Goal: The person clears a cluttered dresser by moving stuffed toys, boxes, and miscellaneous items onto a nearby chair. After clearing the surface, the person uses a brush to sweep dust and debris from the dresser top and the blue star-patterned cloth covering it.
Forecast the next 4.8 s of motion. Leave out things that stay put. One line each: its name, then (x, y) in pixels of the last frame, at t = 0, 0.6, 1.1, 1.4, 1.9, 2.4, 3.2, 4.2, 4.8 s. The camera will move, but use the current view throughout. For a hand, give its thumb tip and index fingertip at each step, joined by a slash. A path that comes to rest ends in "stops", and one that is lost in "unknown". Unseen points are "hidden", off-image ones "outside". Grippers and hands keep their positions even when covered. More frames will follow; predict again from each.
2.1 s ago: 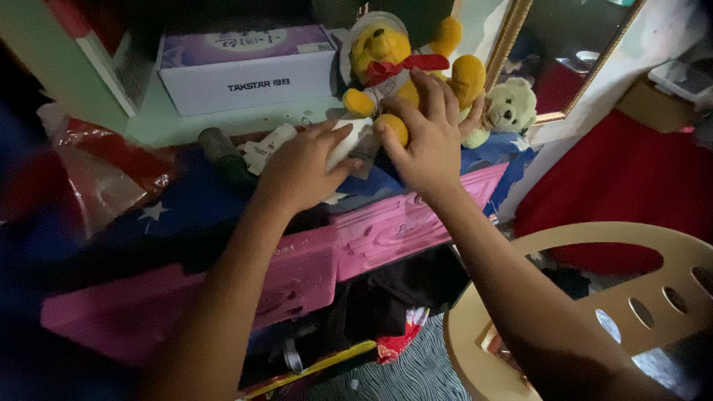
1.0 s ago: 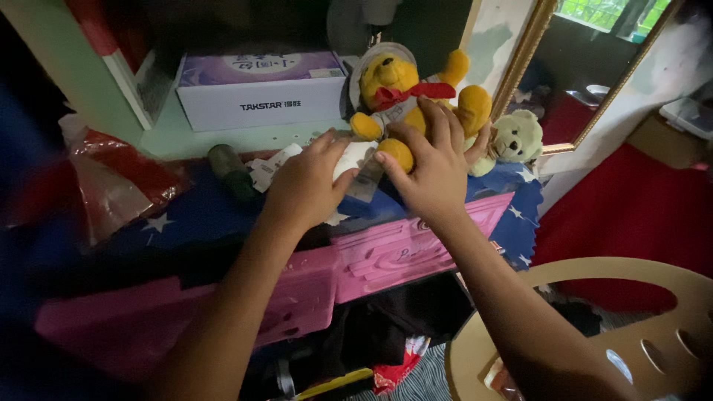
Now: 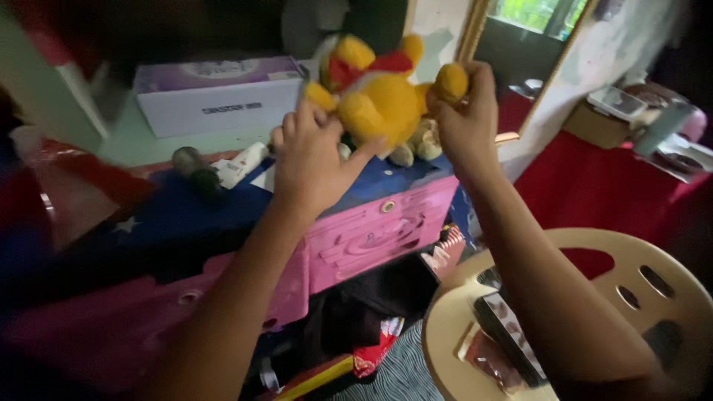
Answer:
yellow Winnie the Pooh plush: (377, 95) (542, 151) (552, 252) (543, 286) (532, 322) (541, 326) (543, 321) (530, 324) (530, 324)
cream teddy bear: (414, 145) (414, 145) (414, 145) (414, 145) (414, 145) (414, 145) (414, 145) (414, 145) (440, 135)
left hand: (381, 147)/(342, 132) (515, 180)/(515, 161) (547, 254)/(534, 235) (524, 287)/(511, 259) (500, 272)/(488, 259) (489, 267)/(478, 255) (487, 267)/(476, 255) (546, 178)/(543, 159) (460, 162)/(432, 119)
right hand: (432, 92)/(451, 68) (623, 191)/(596, 192) (585, 257)/(570, 257) (576, 285)/(570, 287) (556, 311)/(556, 316) (555, 312)/(553, 327) (541, 308)/(542, 317) (523, 173)/(522, 162) (465, 143)/(478, 112)

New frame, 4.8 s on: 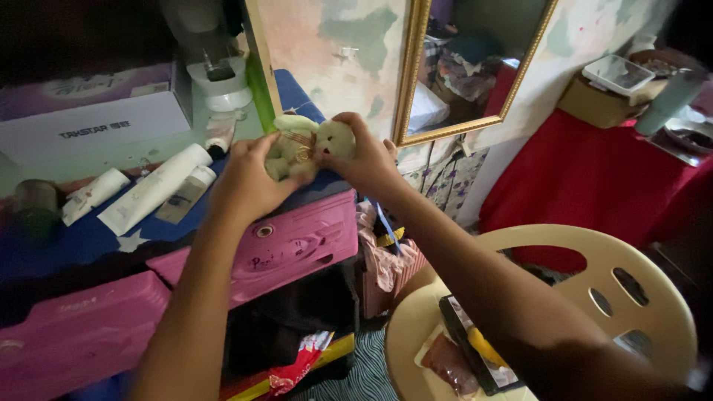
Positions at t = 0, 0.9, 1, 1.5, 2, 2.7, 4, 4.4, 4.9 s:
cream teddy bear: (305, 148) (503, 287) (506, 316) (493, 304) (469, 282) (469, 288) hidden hidden hidden
large white tube: (154, 189) (154, 189) (154, 189) (154, 189) (154, 189) (154, 189) (154, 189) (154, 189) (126, 175)
left hand: (307, 184)/(275, 135) (463, 315)/(472, 289) (463, 343)/(471, 313) (441, 332)/(443, 311) (413, 264)/(407, 243) (418, 255)/(413, 240) (366, 186)/(353, 162) (142, 193)/(125, 169) (151, 211)/(126, 180)
right hand: (320, 160)/(338, 120) (527, 282)/(524, 265) (528, 310)/(524, 295) (523, 310)/(517, 301) (478, 268)/(497, 262) (482, 275)/(495, 268) (398, 154)/(398, 145) (242, 170)/(219, 155) (207, 189)/(189, 171)

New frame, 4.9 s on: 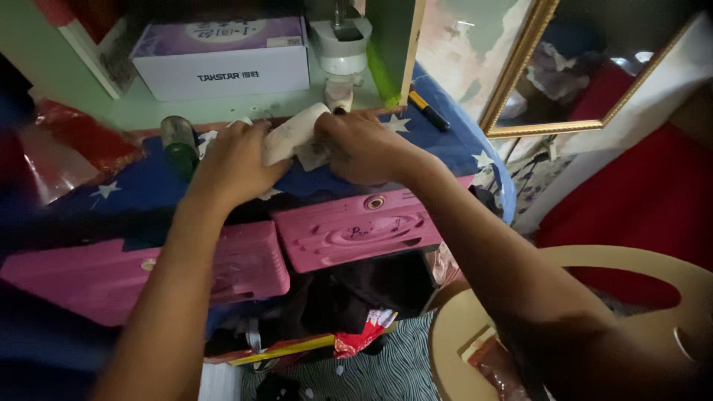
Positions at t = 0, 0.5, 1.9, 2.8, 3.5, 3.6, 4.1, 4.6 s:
large white tube: (294, 131) (215, 108) (570, 254) (464, 286) (468, 300) (467, 300) (475, 331) (475, 331)
small clear bottle with white cap: (312, 154) (242, 128) (547, 242) (447, 277) (461, 286) (460, 285) (467, 307) (467, 307)
small pinkish tube with black cap: (339, 95) (344, 89) (610, 317) (506, 296) hidden hidden hidden hidden
left hand: (286, 167)/(268, 132) (243, 140)/(200, 120) (559, 281)/(556, 271) (468, 300)/(451, 282) (469, 308)/(450, 277) (469, 306)/(452, 276) (482, 279)/(483, 258) (528, 222)/(534, 185)
right hand: (338, 155)/(325, 134) (337, 122)/(360, 75) (601, 304)/(585, 298) (495, 303)/(506, 295) (479, 339)/(499, 298) (479, 339)/(496, 300) (502, 292)/(510, 278) (531, 223)/(533, 215)

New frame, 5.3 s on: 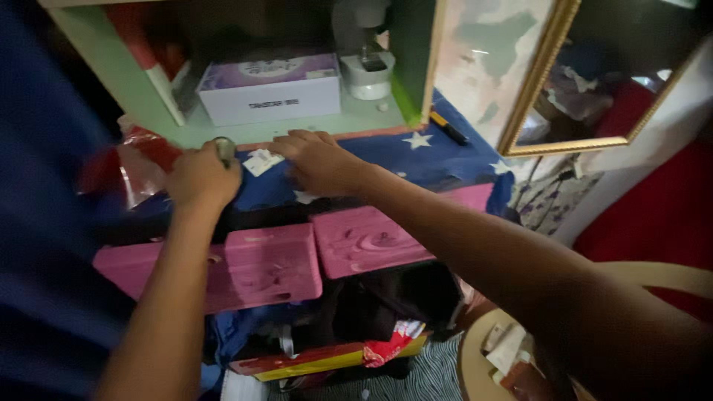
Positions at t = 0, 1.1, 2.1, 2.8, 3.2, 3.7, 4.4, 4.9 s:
small white tube with dark label: (263, 160) (299, 134) outside outside outside (704, 359) hidden hidden
green-lidded jar: (224, 151) (155, 150) (620, 255) (555, 291) (539, 309) (568, 299) (551, 280) (610, 288)
red and clear plastic bag: (136, 165) (178, 143) (669, 248) (569, 293) (558, 302) (558, 313) stops
left hand: (235, 161)/(212, 151) (176, 164)/(142, 148) (613, 269)/(625, 233) (559, 302)/(552, 282) (542, 322)/(537, 299) (573, 311)/(564, 302) (563, 289)/(555, 277) (626, 299)/(612, 291)
right hand: (291, 177)/(270, 150) (308, 140)/(312, 130) outside outside (697, 352)/(697, 351) (677, 353)/(681, 349) (606, 357)/(608, 357) (607, 316)/(608, 300)

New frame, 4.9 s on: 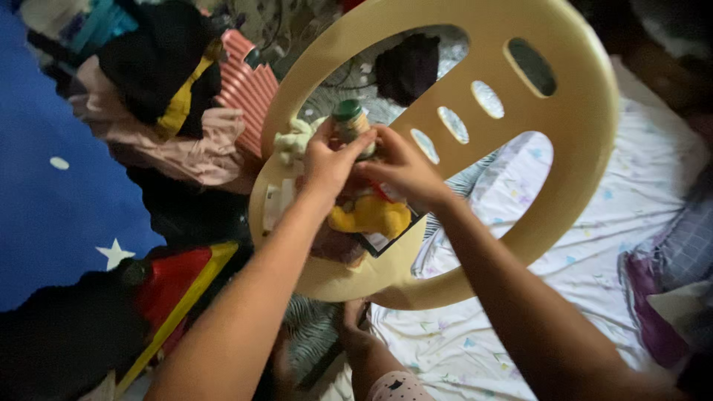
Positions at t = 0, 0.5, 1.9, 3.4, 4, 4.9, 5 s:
left hand: (370, 135)/(359, 126) (320, 149)/(309, 140) (197, 210)/(167, 177) unknown
right hand: (365, 168)/(361, 138) (416, 160)/(420, 160) (368, 126)/(366, 115) unknown

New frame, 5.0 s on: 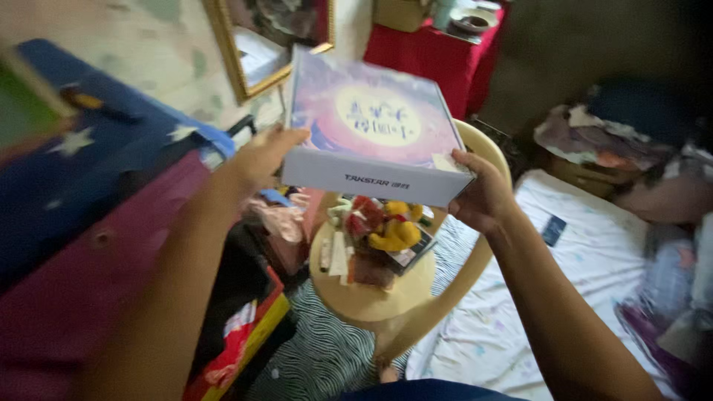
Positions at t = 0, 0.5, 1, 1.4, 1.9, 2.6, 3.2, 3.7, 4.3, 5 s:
purple and white Takstar box: (372, 127) (416, 149) (434, 147) (428, 168) (423, 188) (435, 179) stops
left hand: (301, 131)/(305, 137) (361, 169)/(360, 158) (356, 165)/(337, 151) (347, 183)/(332, 176) (346, 183)/(332, 179) (287, 126)/(293, 159) outside outside outside outside
right hand: (457, 150)/(433, 155) (488, 157)/(470, 157) (468, 154)/(484, 121) (448, 178)/(468, 154) (443, 199)/(481, 179) (309, 96)/(309, 96) outside outside outside outside

